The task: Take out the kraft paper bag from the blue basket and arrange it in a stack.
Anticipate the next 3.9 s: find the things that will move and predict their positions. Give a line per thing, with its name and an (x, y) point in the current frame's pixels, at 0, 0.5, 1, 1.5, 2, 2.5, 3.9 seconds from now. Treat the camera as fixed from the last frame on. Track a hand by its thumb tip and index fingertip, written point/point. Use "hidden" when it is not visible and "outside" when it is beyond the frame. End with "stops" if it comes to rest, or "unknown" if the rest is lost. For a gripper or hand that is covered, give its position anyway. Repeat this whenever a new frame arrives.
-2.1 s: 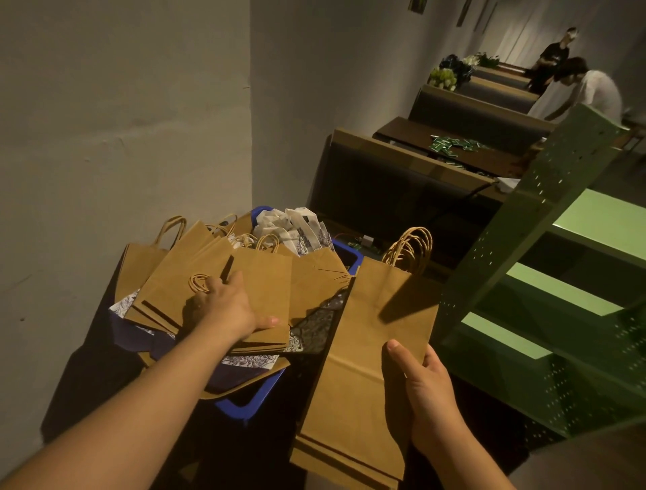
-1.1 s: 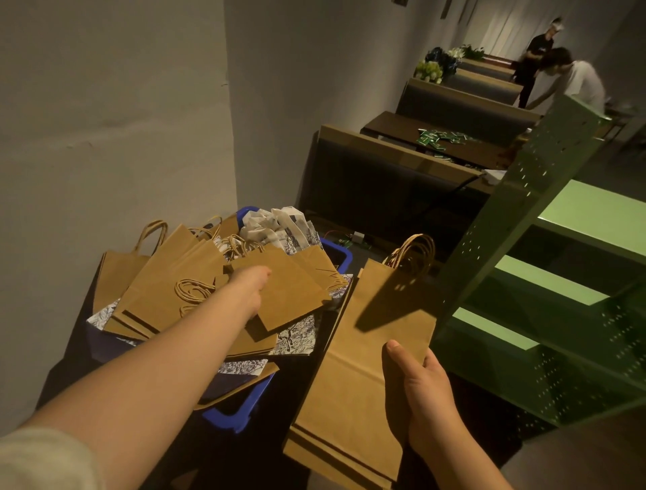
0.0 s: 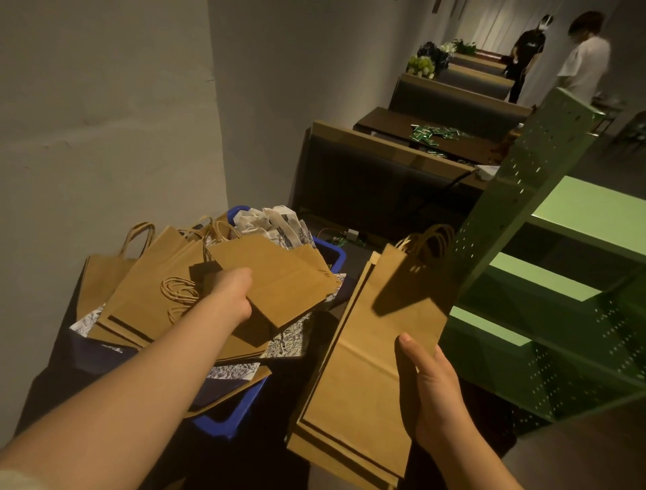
stack of kraft paper bags: (371, 362) (358, 349) (347, 379) (348, 383) (366, 381) (374, 379) (378, 388)
kraft paper bag: (273, 278) (284, 340) hidden hidden hidden hidden hidden
bunch of kraft paper bags: (297, 280) (297, 280) (297, 280) (297, 280) (297, 280) (270, 282) (272, 277)
left hand: (252, 274)/(245, 273) (281, 313)/(265, 289) (336, 332)/(312, 328) (351, 343)/(319, 327) (259, 292)/(265, 286) (294, 285)/(292, 266) (282, 249)/(280, 260)
right hand: (397, 333)/(399, 325) (381, 321)/(383, 304) (357, 338)/(375, 313) (353, 345)/(366, 330) (377, 344)/(390, 333) (387, 343)/(398, 333) (392, 355)/(406, 345)

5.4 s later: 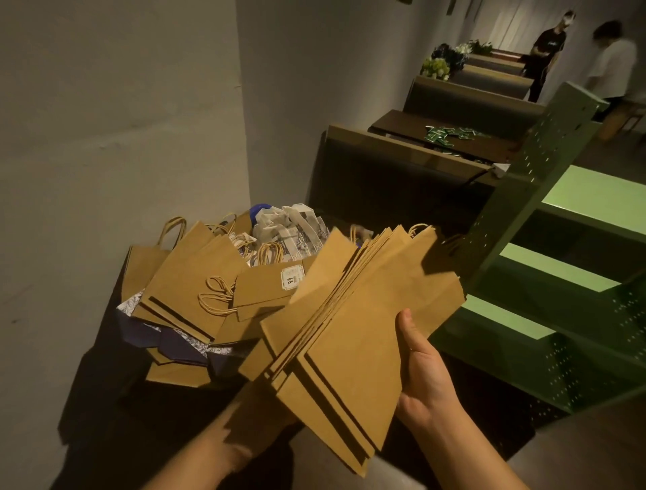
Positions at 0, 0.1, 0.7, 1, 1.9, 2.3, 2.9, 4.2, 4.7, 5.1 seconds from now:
stack of kraft paper bags: (363, 338) (363, 339) (363, 362) (359, 372) (383, 354) (387, 354) (391, 358) (367, 396) (366, 399) (395, 415)
bunch of kraft paper bags: (303, 308) (303, 312) (305, 347) hidden hidden hidden hidden hidden hidden hidden
kraft paper bags with white label: (275, 285) (275, 285) (275, 285) (275, 285) (275, 285) (292, 273) (294, 266) (361, 388) (375, 393) (413, 410)
left hand: (261, 427)/(263, 423) (289, 439)/(294, 418) (328, 318)/(311, 304) (357, 340)/(318, 331) (309, 283)/(311, 273) (303, 299)/(291, 273) (277, 277)/(292, 269) (390, 382)/(405, 387) (393, 349)/(427, 333) (362, 344)/(318, 313)

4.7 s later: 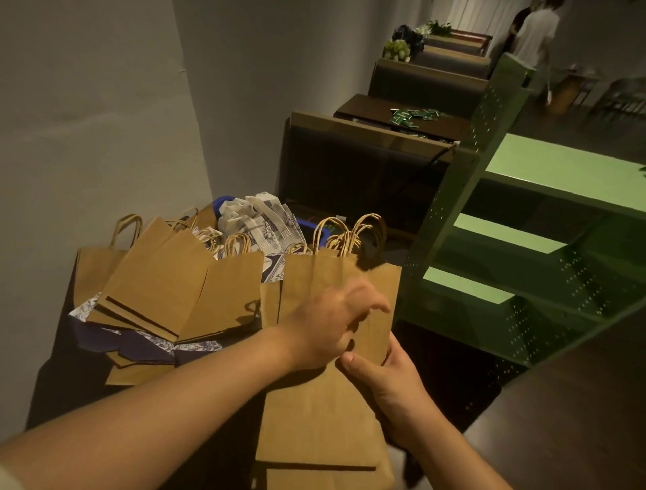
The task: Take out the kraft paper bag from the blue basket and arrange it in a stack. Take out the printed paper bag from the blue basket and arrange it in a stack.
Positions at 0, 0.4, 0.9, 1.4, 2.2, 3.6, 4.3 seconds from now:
stack of kraft paper bags: (331, 374) (361, 386) (387, 422) (445, 477) (461, 468) outside outside
kraft paper bags with white label: (328, 364) (366, 376) (392, 417) (450, 468) (464, 462) outside outside
left hand: (357, 325)/(387, 306) (324, 322)/(285, 299) (383, 377)/(358, 373) (420, 408)/(383, 404) (428, 436)/(426, 439) (424, 426)/(412, 421) (350, 347)/(365, 349)
right hand: (334, 356)/(352, 323) (364, 372)/(380, 342) (388, 411)/(389, 372) (458, 428)/(459, 422) (471, 437)/(482, 435) (516, 449)/(524, 441) (406, 347)/(397, 344)

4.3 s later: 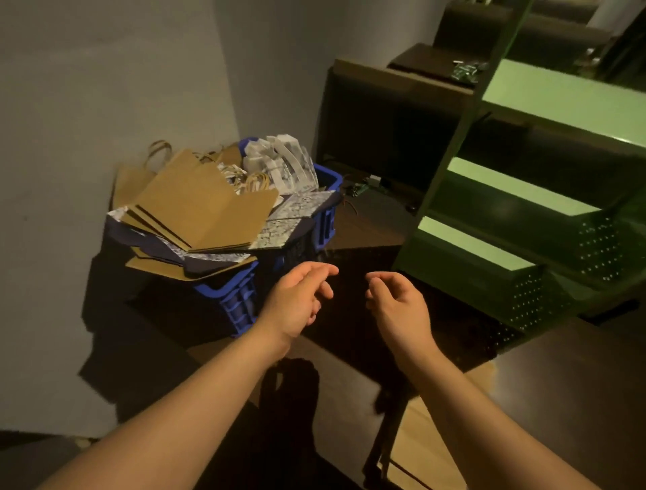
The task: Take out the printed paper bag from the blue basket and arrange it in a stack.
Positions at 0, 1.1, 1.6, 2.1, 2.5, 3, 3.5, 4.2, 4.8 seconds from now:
stack of kraft paper bags: (240, 222) (240, 205) (239, 211) (250, 227) (253, 233) (257, 227) (260, 230) (259, 213) (262, 206)
bunch of kraft paper bags: (182, 202) (182, 202) (182, 202) (182, 202) (182, 202) (182, 202) (202, 203) (211, 196) (238, 195)
left hand: (322, 267)/(336, 272) (221, 223)/(236, 213) (205, 219)/(213, 222) (191, 195)/(193, 183) (201, 204)/(205, 196) (191, 180)/(191, 173) (192, 211)/(167, 198) (167, 178)/(172, 173) (181, 180)/(199, 177)
right hand: (374, 276)/(367, 272) (262, 204)/(263, 215) (244, 187)/(237, 211) (259, 211)/(258, 202) (258, 213)/(259, 204) (259, 201)/(262, 193) (267, 201)/(269, 195) (264, 193)/(262, 187) (267, 185)/(270, 176)

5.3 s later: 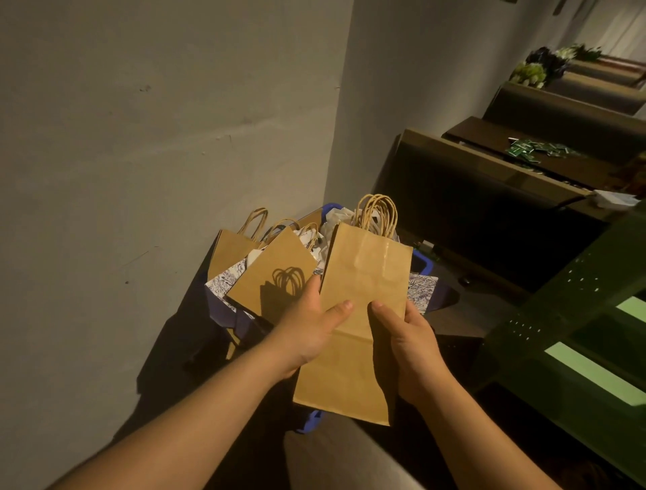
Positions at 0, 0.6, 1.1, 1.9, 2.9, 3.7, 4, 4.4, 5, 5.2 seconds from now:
stack of kraft paper bags: (355, 323) (369, 315) (372, 313) (386, 298) (492, 444) outside outside outside outside outside
kraft paper bag: (273, 275) (282, 269) (280, 287) (338, 269) hidden hidden hidden hidden hidden hidden
left hand: (353, 296)/(343, 281) (296, 287)/(263, 256) (270, 297)/(253, 244) (337, 262)/(355, 247) (487, 396)/(487, 385) outside outside outside outside outside
right hand: (372, 304)/(372, 289) (389, 297)/(392, 286) (394, 300)/(398, 288) (418, 287)/(418, 270) (529, 425)/(541, 410) outside outside outside outside outside

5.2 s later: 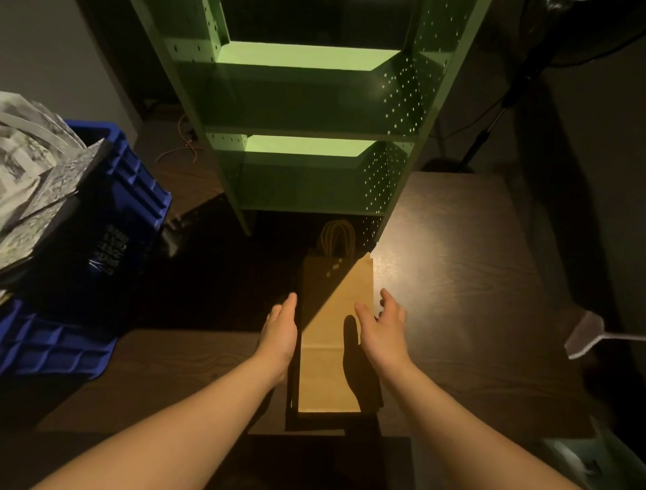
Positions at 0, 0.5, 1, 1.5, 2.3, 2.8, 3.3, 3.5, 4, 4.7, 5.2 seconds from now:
bunch of blue and white printed bags: (30, 227) (30, 227) (30, 227) (30, 227) (23, 244) (14, 230) outside (31, 233) (82, 251) (140, 232) (164, 238)
blue and white printed bags: hidden hidden hidden hidden hidden hidden hidden outside outside outside (3, 212)
left hand: (291, 292)/(293, 295) (230, 271)/(242, 264) (12, 252)/(56, 242) outside outside outside outside outside outside outside (18, 212)/(9, 228)
right hand: (357, 299)/(382, 288) (302, 264)/(301, 277) (108, 229)/(98, 230) outside outside/(11, 209) outside outside outside outside (67, 204)/(102, 199) (102, 206)/(134, 208)

